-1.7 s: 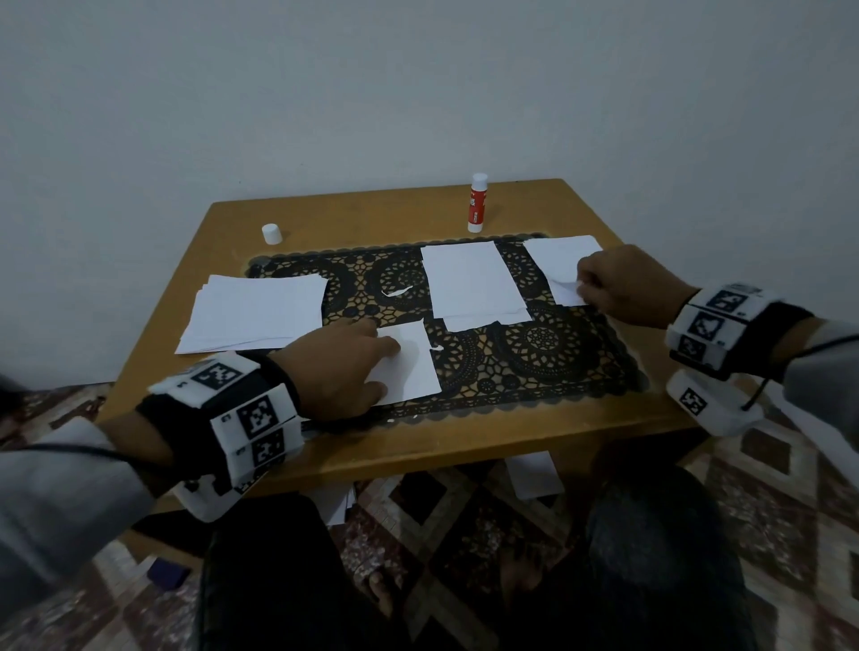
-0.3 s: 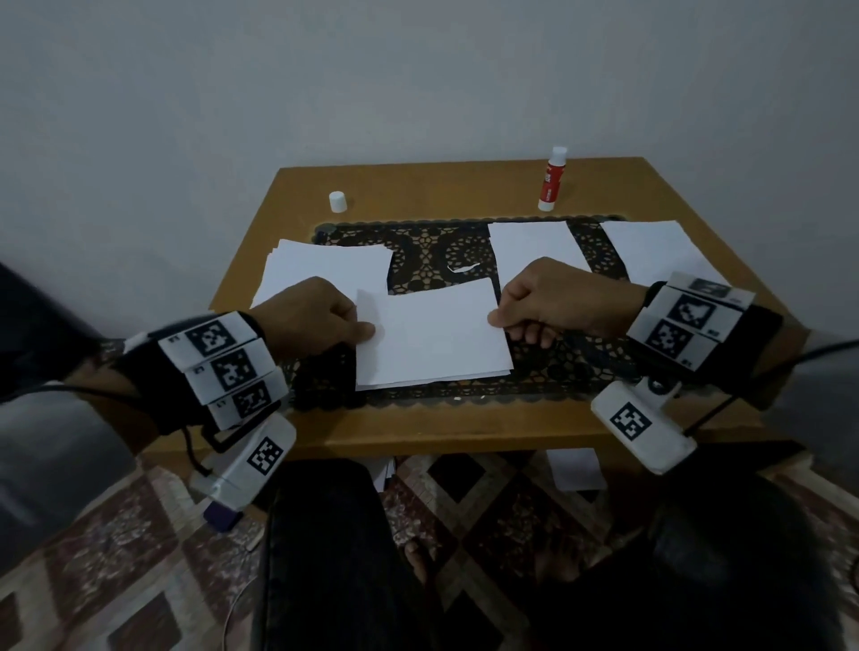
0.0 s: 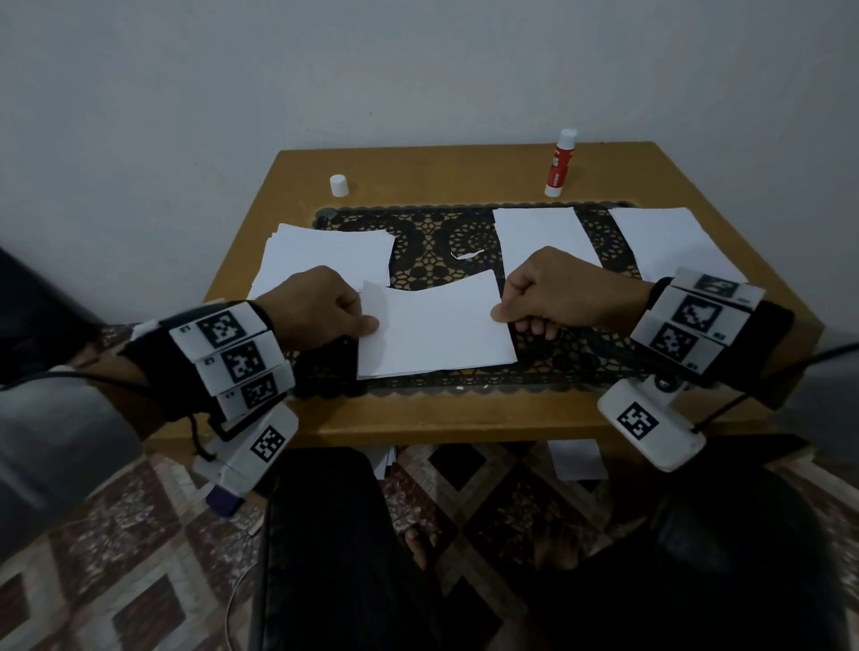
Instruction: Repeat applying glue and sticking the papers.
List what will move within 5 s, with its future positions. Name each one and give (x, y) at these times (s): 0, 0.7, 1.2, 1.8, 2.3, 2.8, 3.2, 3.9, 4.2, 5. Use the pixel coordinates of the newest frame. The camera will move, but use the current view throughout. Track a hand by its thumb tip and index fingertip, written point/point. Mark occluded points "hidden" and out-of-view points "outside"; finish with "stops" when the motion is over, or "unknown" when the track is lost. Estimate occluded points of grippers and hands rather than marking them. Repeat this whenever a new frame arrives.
left hand: (376, 321)/(346, 334) (398, 337)/(398, 303) (404, 361)/(422, 314) (434, 364)/(447, 314) (415, 370)/(404, 310) (442, 411)/(432, 337) (422, 428)/(416, 348) (390, 434)/(383, 341) (409, 391)/(382, 362) (395, 353)/(390, 343)
right hand: (492, 311)/(512, 322) (479, 311)/(501, 294) (451, 417)/(448, 329) (469, 360)/(464, 291) (482, 351)/(465, 290) (483, 352)/(464, 291) (485, 353)/(463, 291) (473, 421)/(460, 327) (463, 353)/(471, 294) (456, 305)/(476, 298)

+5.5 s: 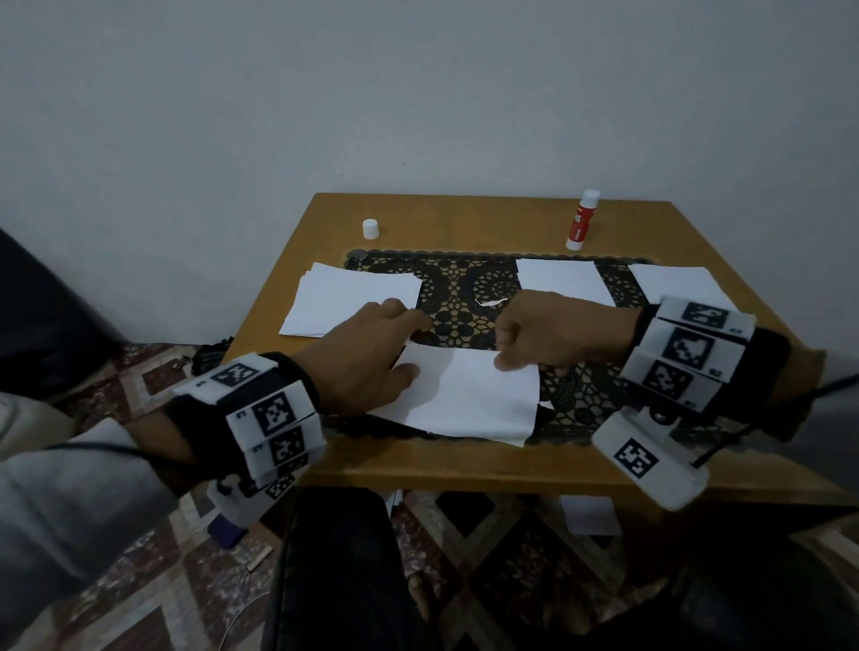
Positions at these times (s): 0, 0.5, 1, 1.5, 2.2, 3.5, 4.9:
white paper sheet: (460, 392) (449, 347) (373, 284) (355, 288) (355, 304) stops
white paper sheet: hidden hidden hidden hidden hidden (582, 304) (514, 363)
left hand: (423, 363)/(434, 320) (412, 310)/(403, 308) (319, 242)/(322, 259) (302, 299)/(300, 277) (318, 337)/(321, 297) (576, 333)/(582, 301) (437, 333)/(457, 345)
right hand: (499, 359)/(515, 359) (483, 308)/(501, 311) (427, 278)/(436, 285) (399, 299)/(411, 308) (410, 303)/(419, 307) (618, 285)/(627, 291) (626, 286)/(635, 295)

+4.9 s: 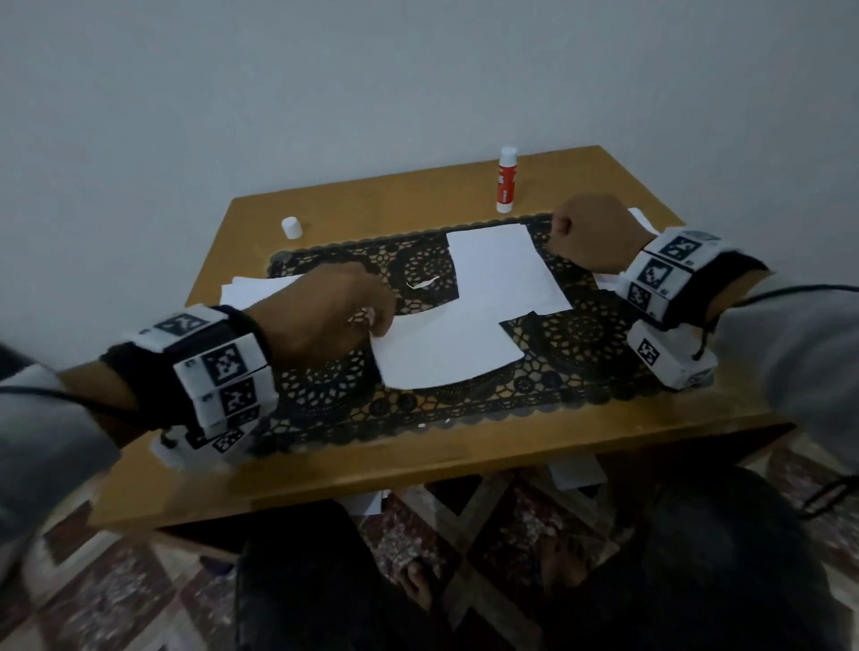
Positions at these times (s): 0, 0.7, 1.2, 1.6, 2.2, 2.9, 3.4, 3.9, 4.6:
red and white glue stick: (506, 180) (506, 179) (460, 198) (353, 295) (328, 320) (426, 299) (451, 294) (453, 316) (474, 370)
white paper sheet: (444, 344) (403, 377) (406, 372) (399, 373) (393, 381) (402, 375) (409, 376) stops
left hand: (360, 328)/(381, 337) (346, 363)/(375, 366) (371, 407)/(385, 354) (395, 456)/(394, 370) (396, 458)/(394, 369) (407, 422)/(411, 363) (416, 389)/(443, 334) (415, 386)/(436, 329) (423, 394)/(428, 322)
right hand: (557, 242)/(566, 249) (495, 196)/(503, 186) (443, 202)/(474, 218) (339, 306)/(357, 299) (318, 329)/(334, 317) (413, 310)/(434, 299) (434, 300)/(459, 293) (436, 317)/(462, 313) (446, 370)/(470, 361)

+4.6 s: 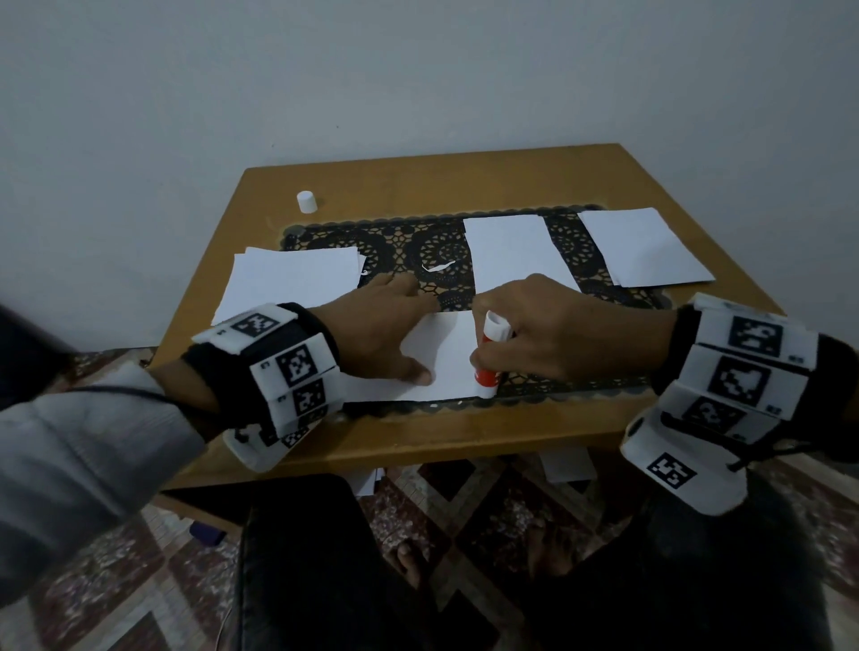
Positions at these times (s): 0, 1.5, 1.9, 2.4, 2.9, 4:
red and white glue stick: (491, 354) (454, 252) (427, 253) (426, 252) (423, 247) (455, 323)
white paper sheet: (423, 357) (413, 342) stops
left hand: (436, 376)/(443, 306) (371, 327)/(376, 301) (381, 344)/(398, 299) (388, 343)/(414, 298) (386, 342)/(416, 302) (385, 343)/(410, 311)
right hand: (464, 353)/(488, 346) (436, 255)/(468, 249) (405, 259)/(435, 260) (404, 254)/(425, 255) (404, 246)/(421, 241) (439, 328)/(455, 325)

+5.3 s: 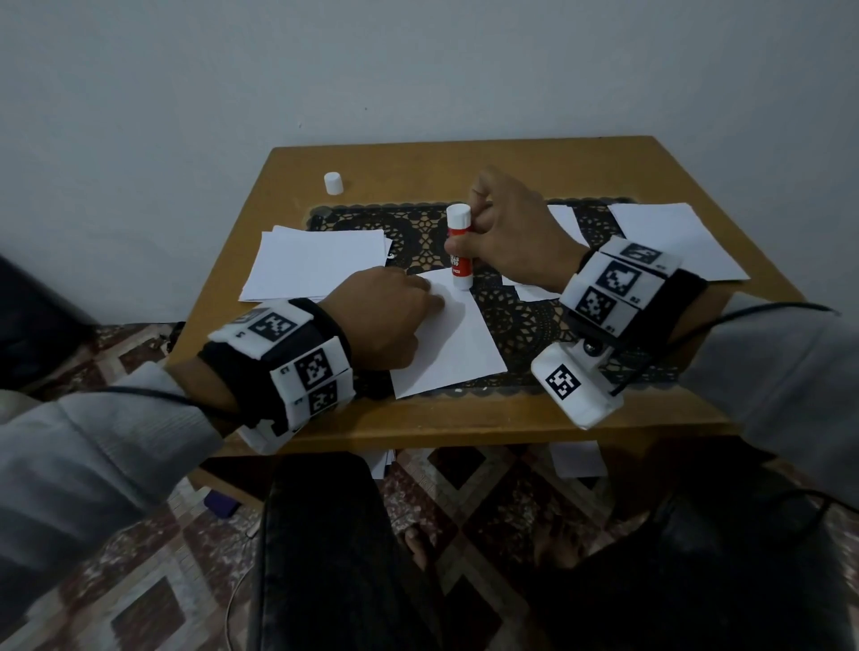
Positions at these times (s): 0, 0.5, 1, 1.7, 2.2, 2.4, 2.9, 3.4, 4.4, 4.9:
red and white glue stick: (460, 246) (455, 243) (468, 274) (522, 193) (526, 154) (533, 158) stops
white paper sheet: (443, 334) (443, 333) (443, 335) (445, 330) (440, 322) (442, 318) (440, 323) (448, 318) (470, 311) (462, 349)
white paper sheet: (676, 239) (676, 239) (676, 239) (676, 239) (676, 239) (676, 239) (676, 239) (760, 217) (741, 220) (748, 200)
left hand: (412, 330)/(442, 297) (411, 328)/(440, 297) (413, 329)/(441, 299) (413, 328)/(443, 295) (422, 336)/(442, 307) (427, 341)/(446, 306) (415, 320)/(405, 264) (395, 281)/(407, 268) (472, 243)/(527, 269) (481, 276)/(525, 255)
right hand: (444, 247)/(472, 215) (440, 246)/(466, 213) (455, 278)/(465, 256) (523, 196)/(547, 182) (522, 177)/(535, 158) (527, 187)/(539, 162) (588, 171)/(600, 144) (681, 249)/(737, 234) (697, 256)/(742, 239) (717, 211)/(745, 216)

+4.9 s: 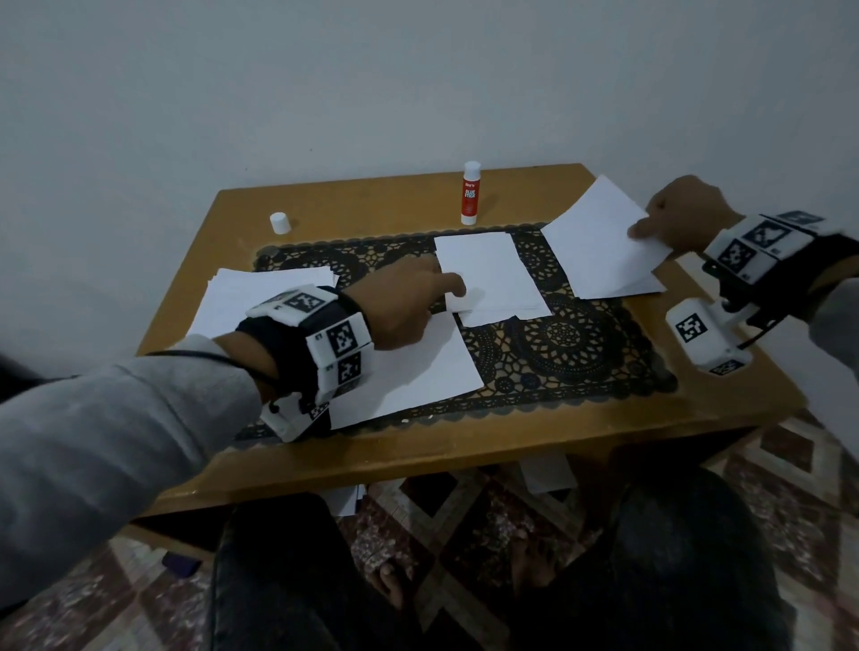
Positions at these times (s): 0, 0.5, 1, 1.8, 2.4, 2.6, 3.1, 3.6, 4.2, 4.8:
white paper sheet: (604, 240) (446, 251) (367, 343) (379, 369) (386, 373) (384, 372) (387, 374) (385, 372) (381, 366) (389, 369)
left hand: (423, 306)/(464, 283) (370, 253)/(369, 243) (320, 353)/(299, 371) (340, 382)/(321, 398) (348, 391)/(331, 369) (353, 396)/(372, 352) (356, 398)/(367, 357) (355, 398)/(365, 358) (400, 450)/(392, 374) (385, 390)/(372, 326)
right hand: (636, 231)/(658, 235) (489, 225)/(515, 232) (431, 304)/(442, 319) (431, 320)/(453, 324) (421, 326)/(438, 295) (396, 433)/(386, 357) (417, 403)/(411, 331) (417, 456)/(402, 365) (426, 447)/(406, 359) (419, 398)/(416, 367)

